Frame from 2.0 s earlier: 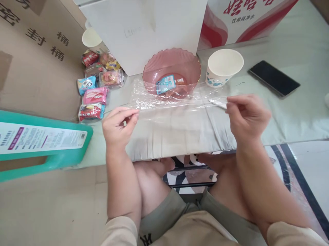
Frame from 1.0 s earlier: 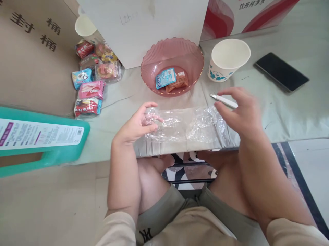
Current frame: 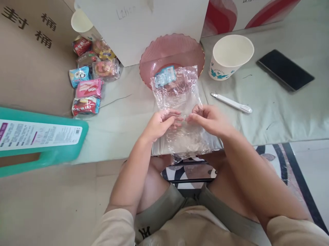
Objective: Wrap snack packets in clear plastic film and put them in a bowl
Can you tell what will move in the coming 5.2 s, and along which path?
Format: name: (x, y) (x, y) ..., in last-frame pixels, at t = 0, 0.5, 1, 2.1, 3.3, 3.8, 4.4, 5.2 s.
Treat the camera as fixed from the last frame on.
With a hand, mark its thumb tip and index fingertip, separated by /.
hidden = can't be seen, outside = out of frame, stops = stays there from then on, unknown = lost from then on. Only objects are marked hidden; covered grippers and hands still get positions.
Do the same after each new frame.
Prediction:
clear plastic film: (181, 111) (185, 105) (187, 121) (181, 120) (190, 117) (206, 122) hidden hidden
left hand: (182, 119)/(181, 115) (173, 119)/(174, 117) (166, 115)/(172, 115) (172, 117)/(172, 111) (189, 116)/(186, 112) (203, 125)/(200, 113) (227, 54)/(246, 43) (166, 105)/(161, 117)
right hand: (186, 116)/(194, 120) (195, 113)/(191, 116) (204, 103)/(203, 94) (191, 117)/(188, 116) (192, 117)/(193, 113) (208, 127)/(217, 115) (247, 99)/(246, 99) (200, 119)/(199, 118)

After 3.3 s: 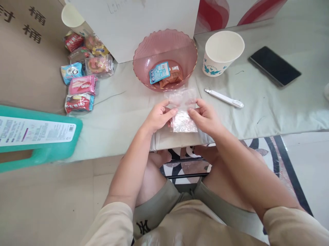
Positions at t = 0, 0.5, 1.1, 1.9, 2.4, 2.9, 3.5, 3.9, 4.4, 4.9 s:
clear plastic film: (182, 113) (198, 117) hidden hidden hidden hidden hidden hidden hidden hidden
white utility knife: (225, 98) (225, 98) (225, 98) (225, 98) (225, 98) (225, 98) (225, 98) (225, 98) (225, 98) (217, 118)
salmon and orange snack packets: (100, 64) (100, 64) (100, 64) (100, 64) (92, 67) (103, 76) (170, 108) (182, 114) (185, 111) (184, 109)
clear plastic film: (101, 65) (101, 65) (101, 65) (101, 65) (90, 69) (102, 77) (172, 108) (184, 114) (187, 112) (186, 110)
left hand: (181, 112)/(180, 108) (195, 120)/(192, 108) (218, 51)/(235, 40) (160, 101)/(154, 113) (118, 100)/(114, 109) (105, 100)/(104, 111) (141, 98)/(148, 94) (178, 108)/(179, 105) (185, 113)/(183, 105) (184, 110)/(175, 98)
right hand: (185, 112)/(186, 109) (200, 122)/(209, 110) (237, 94)/(235, 94) (192, 114)/(191, 113) (100, 78)/(87, 69) (102, 82)/(101, 71) (176, 114)/(167, 114) (193, 118)/(198, 102) (219, 108)/(220, 98) (217, 124)/(212, 128)

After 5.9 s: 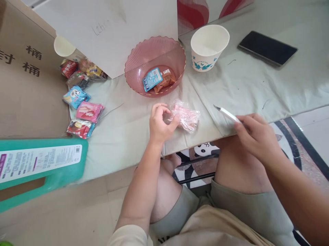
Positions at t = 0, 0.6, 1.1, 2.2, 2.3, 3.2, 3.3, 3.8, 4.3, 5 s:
white utility knife: (229, 115) (227, 95) stops
salmon and orange snack packets: (186, 117) (178, 120) (181, 123) (182, 125) (182, 125) (184, 130) (185, 132) (185, 61) (169, 72) (157, 81)
clear plastic film: (186, 116) (174, 119) (177, 122) (182, 131) (185, 131) (169, 128) (168, 127) (180, 129) (182, 129) (179, 125)
left hand: (178, 117)/(170, 115) (159, 119)/(157, 115) (158, 116)/(159, 117) (165, 129)/(160, 117) (159, 122)/(159, 117) (149, 105)/(151, 111) (148, 105)/(150, 111) (151, 106)/(153, 112) (152, 107)/(154, 113) (156, 112)/(147, 100)
right hand: (235, 124)/(230, 122) (187, 128)/(185, 116) (201, 123)/(200, 119) (205, 147)/(202, 151) (205, 151)/(203, 152) (189, 133)/(186, 126) (190, 134)/(188, 130) (180, 91)/(175, 56) unknown

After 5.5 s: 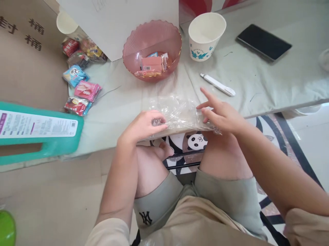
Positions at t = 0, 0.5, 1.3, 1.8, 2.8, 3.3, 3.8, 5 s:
clear plastic film: (181, 115) (175, 115) (178, 107) (177, 114) (177, 111) (174, 112) (176, 175) (184, 122)
left hand: (167, 125)/(164, 127) (154, 129)/(151, 132) (141, 119)/(141, 125) (140, 112)/(142, 117) (147, 106)/(143, 109) (183, 132)/(190, 120) (175, 136)/(183, 131) (164, 106)/(167, 107)
right hand: (202, 111)/(197, 91) (211, 119)/(205, 105) (225, 99)/(220, 110) (208, 106)/(210, 98) (211, 110)/(211, 100) (196, 135)/(192, 121) (215, 153)/(212, 117) (196, 108)/(193, 98)

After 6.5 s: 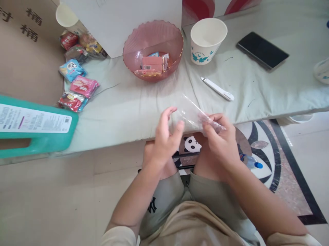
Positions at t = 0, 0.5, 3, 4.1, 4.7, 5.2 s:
white utility knife: (218, 89) (218, 89) (218, 89) (197, 87) (184, 96) (207, 90)
clear plastic film: (194, 115) (190, 124) hidden (203, 40) stops
pink wafer packets: (85, 86) (85, 86) hidden (174, 89) (172, 90) (166, 91)
clear plastic film: (86, 86) (86, 86) hidden (175, 90) (173, 91) (167, 91)
left hand: (180, 120)/(176, 111) (184, 119)/(187, 129) (89, 100)/(101, 108) (176, 92)/(165, 88) (169, 96)/(162, 89) (167, 97)/(152, 90)
right hand: (201, 124)/(206, 127) (194, 126)/(199, 111) unknown

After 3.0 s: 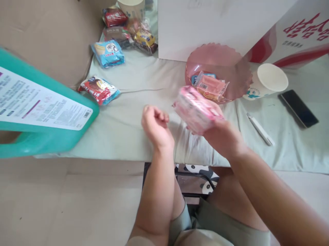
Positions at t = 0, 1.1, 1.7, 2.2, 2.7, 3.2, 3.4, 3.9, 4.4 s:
white utility knife: (260, 129) (263, 126) (245, 130) (260, 129) (266, 125) (275, 128) stops
pink wafer packets: hidden (259, 122) (250, 120) (246, 120) (231, 131) (230, 133) (230, 133) (226, 128) (226, 129)
clear plastic film: hidden (275, 124) (268, 123) (269, 123) (245, 134) (240, 134) (237, 133) (238, 130) (238, 130)
left hand: (149, 103)/(157, 116) (248, 126)/(225, 114) (234, 126)/(222, 114) (236, 128)/(215, 112) (216, 137)/(220, 127) (212, 124)/(210, 123) (206, 122)/(201, 115) (192, 117)/(190, 118) (207, 122)/(197, 122)

